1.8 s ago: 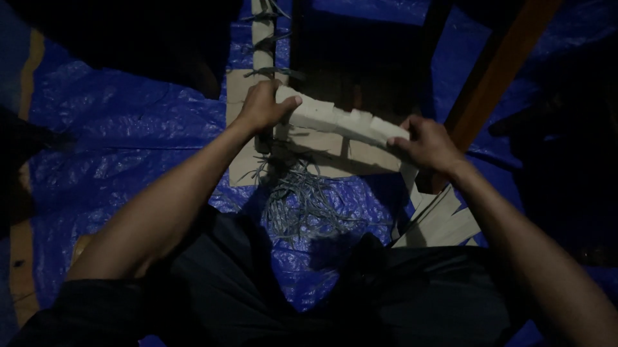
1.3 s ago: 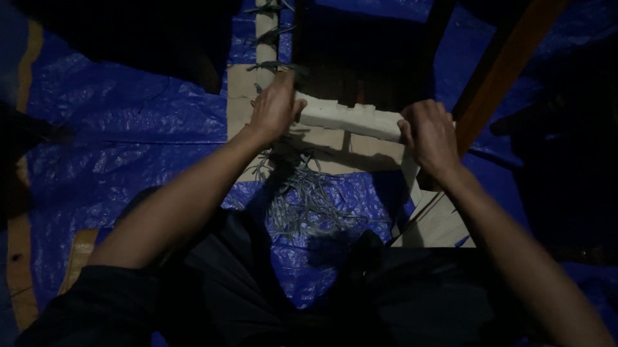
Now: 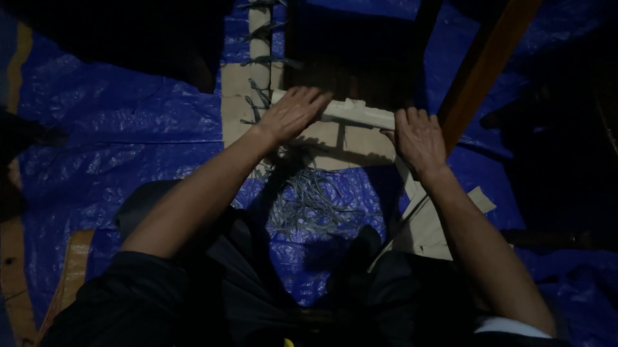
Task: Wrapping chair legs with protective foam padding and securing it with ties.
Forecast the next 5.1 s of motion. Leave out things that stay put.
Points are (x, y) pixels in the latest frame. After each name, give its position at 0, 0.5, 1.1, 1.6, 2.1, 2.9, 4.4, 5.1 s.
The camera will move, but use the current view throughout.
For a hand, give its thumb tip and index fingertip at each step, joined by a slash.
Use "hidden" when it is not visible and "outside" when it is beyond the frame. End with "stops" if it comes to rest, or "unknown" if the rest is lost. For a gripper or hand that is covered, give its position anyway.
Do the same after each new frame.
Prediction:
gray string tie: hidden hidden hidden (356, 165) (333, 131) (337, 107) (337, 118) (340, 104)
left hand: (309, 116)/(329, 91) (311, 111)/(327, 97) (317, 118)/(337, 102) (317, 127)/(337, 99) (326, 124)/(336, 106) (344, 100)/(335, 107) (333, 116)/(330, 111) (334, 116)/(336, 108)
right hand: (385, 131)/(404, 123) (389, 129)/(404, 110) (341, 192)/(343, 192) (353, 173)/(361, 169) (341, 131)/(340, 127) (341, 120)/(333, 126) (339, 117)/(337, 124) (353, 76)/(346, 76)

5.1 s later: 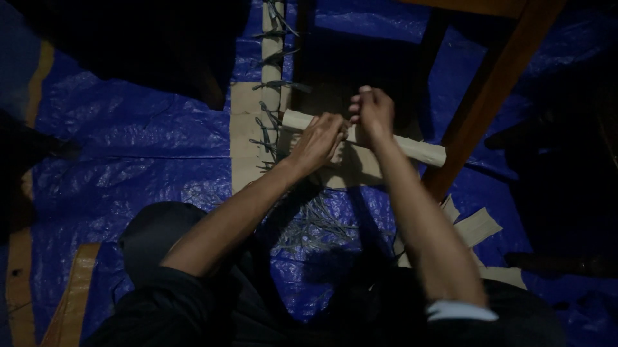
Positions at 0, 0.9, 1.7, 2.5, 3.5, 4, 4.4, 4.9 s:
folded beige padding strip: (359, 136) (366, 141) (360, 140) (329, 135) (329, 135) (329, 135) (329, 135) (352, 152)
gray string tie: (348, 121) (343, 141) (340, 138) (341, 137) (341, 136) (341, 134) (342, 131) (340, 139)
left hand: (341, 133)/(344, 126) (347, 121)/(340, 120) (346, 117)/(337, 119) (337, 139)/(332, 140) (332, 142)/(331, 142) (339, 152)/(327, 143) (340, 139)/(334, 141) (338, 146)/(332, 147)
right hand: (361, 94)/(354, 94) (341, 149)/(335, 156) (336, 154)/(334, 162) (350, 138)/(339, 124) (345, 122)/(345, 122) (348, 119)/(348, 118) (360, 127)/(364, 125) (338, 150)/(338, 140)

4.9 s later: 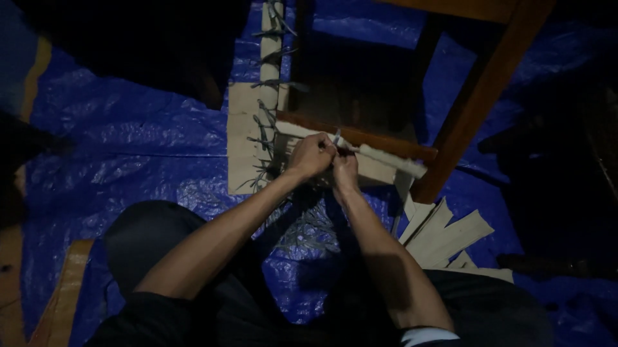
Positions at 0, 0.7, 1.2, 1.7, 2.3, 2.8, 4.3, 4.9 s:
folded beige padding strip: (351, 147) (346, 137) (346, 137) (351, 136) (346, 132) (347, 130) (365, 133) (362, 138)
left hand: (335, 145)/(329, 146) (327, 124)/(322, 130) (335, 141)/(331, 136) (205, 25)/(203, 21) (297, 124)/(294, 107) (248, 125)/(237, 125) (318, 115)/(319, 114) (321, 119)/(322, 119)
right hand: (335, 149)/(334, 139) (344, 134)/(332, 140) (349, 131)/(334, 144) (349, 131)/(336, 145) (346, 129)/(334, 144) (348, 128)/(336, 145) (394, 145)/(381, 156) (392, 147)/(389, 164)

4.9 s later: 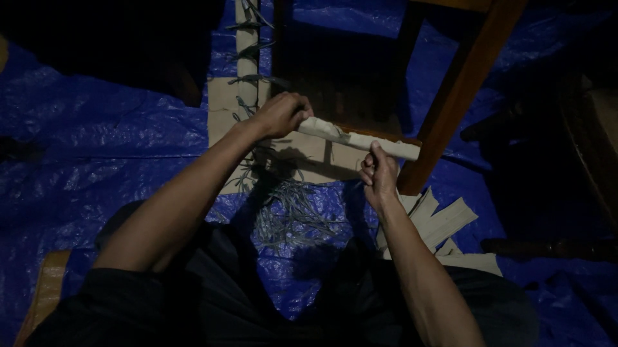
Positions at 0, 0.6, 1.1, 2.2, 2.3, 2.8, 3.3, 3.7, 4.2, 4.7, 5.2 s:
gray string tie: hidden hidden hidden (323, 147) (323, 147) (325, 130) (323, 130) (328, 126) (323, 129) stops
left hand: (307, 116)/(307, 116) (308, 106)/(309, 103) (324, 132)/(328, 117) (325, 138)/(323, 125) (327, 136)/(322, 124) (324, 123)/(324, 122) (321, 124)/(320, 122) (320, 132)/(324, 127) (324, 122)/(317, 119) (325, 117)/(319, 116) (323, 108)/(322, 105)
right hand: (377, 142)/(375, 159) (375, 138)/(367, 154) (350, 162)/(347, 165) (334, 134)/(321, 130) (335, 135)/(321, 131) (329, 132)/(315, 137) (328, 141)/(320, 145) (333, 87)/(328, 102) (346, 144)/(337, 146) (318, 140)/(312, 141) (322, 145)/(317, 146)

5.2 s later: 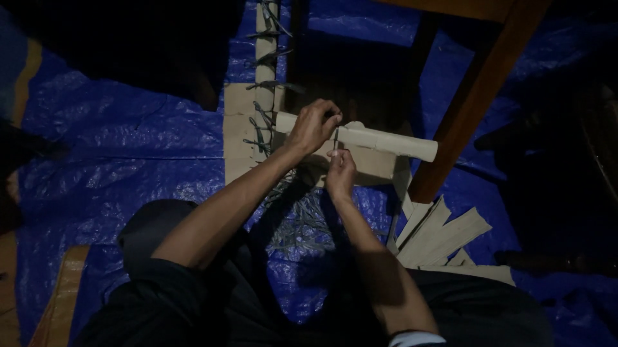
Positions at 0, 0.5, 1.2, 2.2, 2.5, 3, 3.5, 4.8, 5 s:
gray string tie: (336, 138) (337, 139) (343, 133) (334, 122) (331, 125) (337, 137) (334, 135) (338, 129) (339, 122)
left hand: (339, 115)/(338, 112) (335, 117)/(333, 115) (340, 132)/(342, 129) (323, 119)/(323, 120) (319, 121)/(320, 120) (324, 147)/(322, 143) (326, 141)/(322, 142) (336, 127)/(333, 119) (336, 124)/(330, 127)
right hand: (336, 152)/(331, 153) (334, 156)/(329, 152) (350, 131)/(351, 139) (341, 120)/(342, 121) (344, 117)/(343, 116) (346, 113)/(346, 115) (340, 118)/(340, 119) (336, 123)/(336, 135) (338, 121)/(338, 133)

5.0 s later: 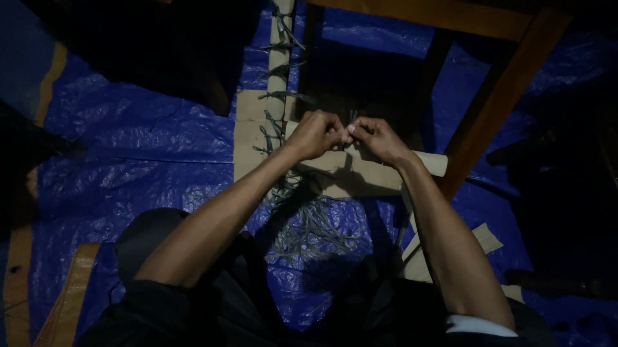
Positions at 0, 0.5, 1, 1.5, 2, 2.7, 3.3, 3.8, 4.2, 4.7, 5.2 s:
gray string tie: (351, 128) (348, 138) (345, 139) (346, 137) stops
left hand: (347, 129)/(341, 133) (341, 137)/(344, 121) (343, 133)/(349, 126) (337, 136)/(338, 134) (330, 147)/(328, 150) (326, 153)/(331, 152) (346, 118)/(341, 119) (349, 130)/(342, 122) (341, 128)/(339, 126) (344, 127)/(339, 129) (347, 133)/(345, 128)
right hand: (349, 127)/(348, 138) (348, 136)/(353, 138) (348, 132)/(351, 128) (359, 121)/(358, 121) (365, 117)/(375, 118) (355, 125)/(359, 127) (351, 129)/(351, 127) (349, 129)/(349, 130) (349, 128)/(349, 129) (350, 128)/(350, 128) (353, 127)/(356, 126)

